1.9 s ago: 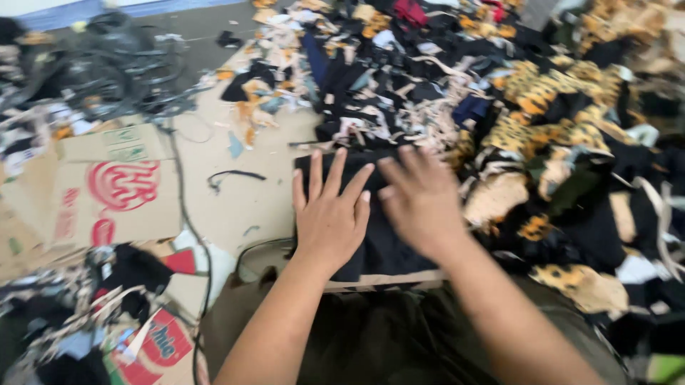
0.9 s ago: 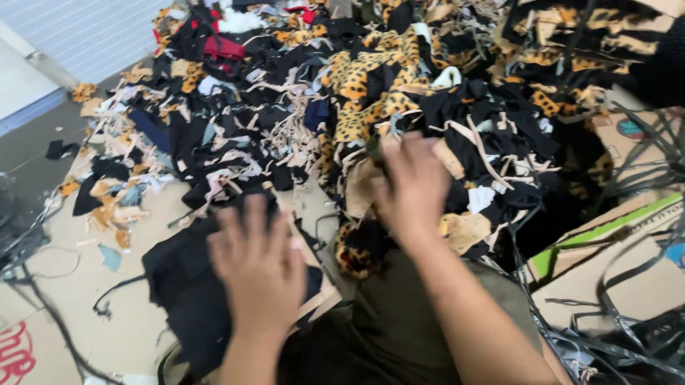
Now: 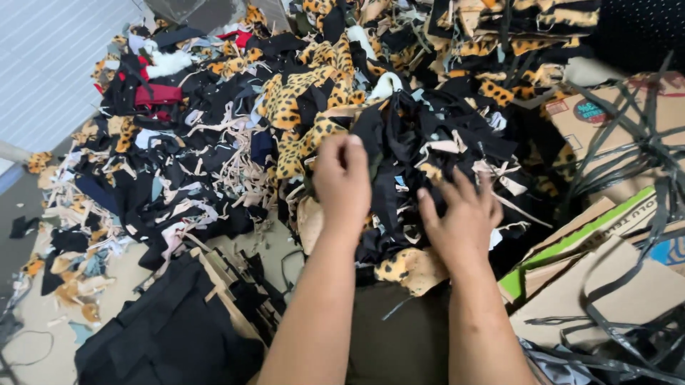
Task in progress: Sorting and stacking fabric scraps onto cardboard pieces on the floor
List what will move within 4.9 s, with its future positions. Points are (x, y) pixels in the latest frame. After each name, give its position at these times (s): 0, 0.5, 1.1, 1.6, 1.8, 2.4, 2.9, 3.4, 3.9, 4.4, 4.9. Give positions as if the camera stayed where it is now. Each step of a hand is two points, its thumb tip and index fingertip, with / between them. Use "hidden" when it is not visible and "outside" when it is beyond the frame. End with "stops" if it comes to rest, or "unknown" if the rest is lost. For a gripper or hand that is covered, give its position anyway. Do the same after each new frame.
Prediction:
large black fabric scrap: (375, 144) (409, 188) (492, 188) (445, 176) (434, 179) (467, 192) (412, 193) (467, 218) outside outside outside
left hand: (361, 141)/(361, 141) (358, 184)/(369, 174) (358, 179)/(359, 169) (369, 204)/(362, 146) (407, 199)/(401, 161) (321, 175)/(323, 169) (374, 186)/(378, 164) (362, 262)/(365, 251) outside/(208, 378) outside outside
right hand: (421, 195)/(434, 184) (417, 194)/(424, 201) (577, 189)/(532, 180) (437, 207)/(453, 200) (451, 181)/(449, 177) (515, 184)/(523, 172) (407, 205)/(407, 202) (556, 205)/(565, 169) (310, 367)/(344, 375) (125, 352)/(135, 351) outside

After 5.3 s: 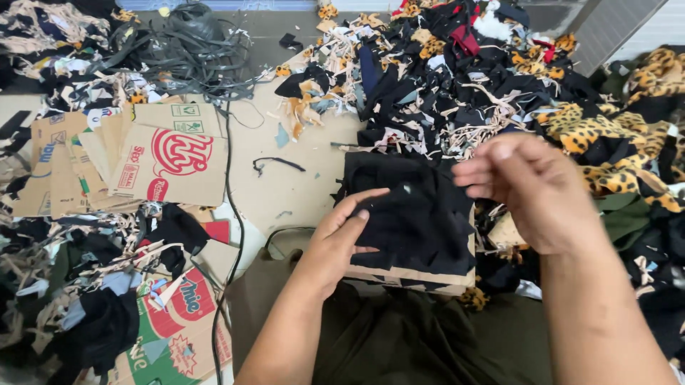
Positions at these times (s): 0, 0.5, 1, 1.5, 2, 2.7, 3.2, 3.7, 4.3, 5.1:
stack of cardboard and black fabric: (407, 227) (407, 227) (407, 227) (407, 227) (407, 227) (407, 227) (407, 227) (407, 227) (403, 199) (402, 204)
large black fabric scrap: (412, 214) (425, 178) (406, 98) (476, 138) (445, 170) (409, 215) (408, 212) (405, 204) (401, 186) (410, 179)
left hand: (367, 211)/(388, 192) (439, 135)/(462, 116) (385, 33)/(415, 11) (367, 214)/(382, 190) (425, 212)/(427, 154) (378, 227)/(362, 201) (375, 220)/(368, 191) (336, 184)/(321, 180) (357, 184)/(351, 199) (402, 185)/(399, 159)
right hand: (496, 152)/(480, 155) (454, 204)/(446, 213) (445, 152)/(447, 173) (506, 78)/(473, 58) (467, 145)/(438, 127) (409, 166)/(388, 153) (438, 202)/(456, 169) (433, 189)/(457, 159) (444, 194)/(455, 191) (421, 190)/(428, 159)

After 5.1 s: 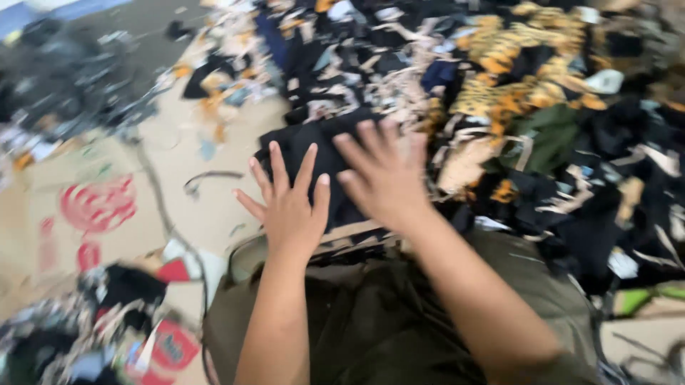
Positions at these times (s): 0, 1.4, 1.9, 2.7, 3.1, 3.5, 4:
small black fabric scrap: hidden (669, 203) (537, 224) (347, 193) (359, 197) (342, 206) (342, 206)
left hand: (323, 178)/(312, 150) (535, 230)/(556, 214) (523, 228)/(523, 211) (304, 193)/(304, 188) (269, 191)/(269, 175) (321, 231)/(327, 211) (481, 238)/(501, 230)
right hand: (346, 174)/(340, 141) outside (572, 230)/(568, 207) (372, 175)/(381, 165) (386, 180)/(399, 170) (361, 210)/(349, 195) (534, 207)/(531, 180)

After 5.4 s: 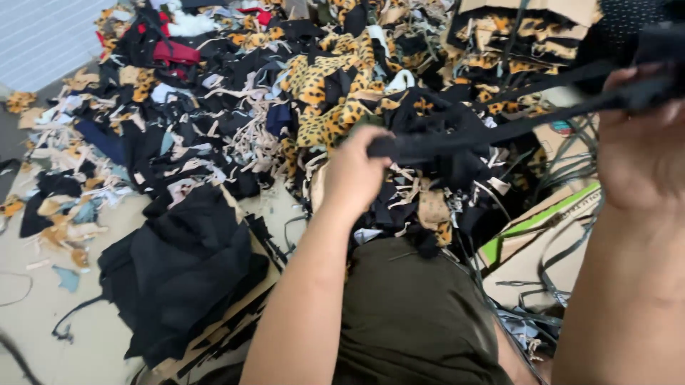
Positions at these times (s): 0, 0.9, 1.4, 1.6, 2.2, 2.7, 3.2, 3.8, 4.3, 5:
long black fabric strip: (503, 130) (181, 218) (181, 280) (169, 283) (94, 329) (163, 279) (138, 282) (165, 274) (164, 277) (188, 264)
left hand: (384, 160)/(390, 136) (13, 204)/(40, 179) (123, 318)/(100, 291) (85, 319)/(90, 297) outside/(31, 319) (71, 288)/(81, 269) (71, 294)/(133, 292) (104, 290)/(101, 285) (115, 329)/(101, 293) (189, 274)/(165, 249)
right hand: outside (285, 151)/(289, 145) (199, 223)/(201, 218) (208, 218)/(198, 215) (128, 318)/(90, 290) (190, 244)/(191, 239) (158, 283)/(152, 266) (206, 261)/(188, 274) (180, 228)/(175, 221) (191, 265)/(166, 245)

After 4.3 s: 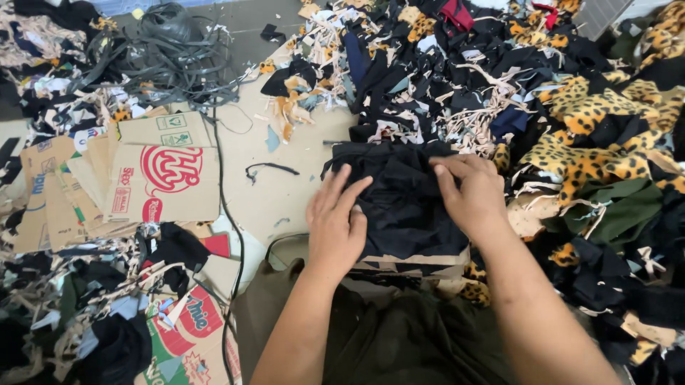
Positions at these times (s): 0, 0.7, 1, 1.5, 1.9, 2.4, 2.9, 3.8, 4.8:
black fabric strip: hidden hidden hidden outside outside outside outside outside (431, 183)
left hand: (357, 211)/(370, 180) (400, 206)/(397, 175) (426, 208)/(425, 171) (681, 315)/outside outside outside outside outside/(683, 287) (428, 213)/(413, 164)
right hand: (437, 170)/(433, 162) (409, 201)/(405, 174) (439, 201)/(442, 164) outside outside outside outside outside (437, 136)/(423, 112)

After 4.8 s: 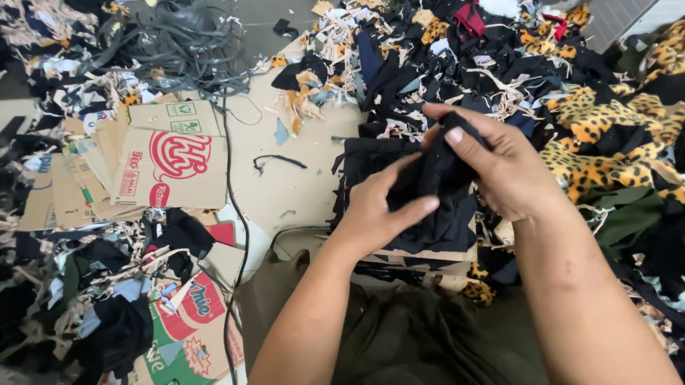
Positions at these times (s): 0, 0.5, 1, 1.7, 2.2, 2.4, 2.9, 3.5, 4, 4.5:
black fabric strip: (439, 176) (413, 184) (412, 179) (411, 185) (414, 188) (410, 188) stops
left hand: (435, 206)/(422, 158) (380, 169)/(376, 159) (357, 146)/(362, 140) (346, 156)/(357, 140) (382, 190)/(392, 181) (342, 191)/(352, 174) (320, 190)/(326, 163) (363, 184)/(359, 182) (405, 196)/(402, 168) (401, 203)/(402, 173)
right hand: (448, 130)/(435, 107) (447, 154)/(448, 133) (464, 157)/(467, 142) (476, 169)/(469, 171) (451, 153)/(452, 145) (457, 154)/(461, 134) (464, 148)/(464, 138) (464, 188)/(469, 167) (415, 198)/(413, 169) (416, 200)/(420, 174)

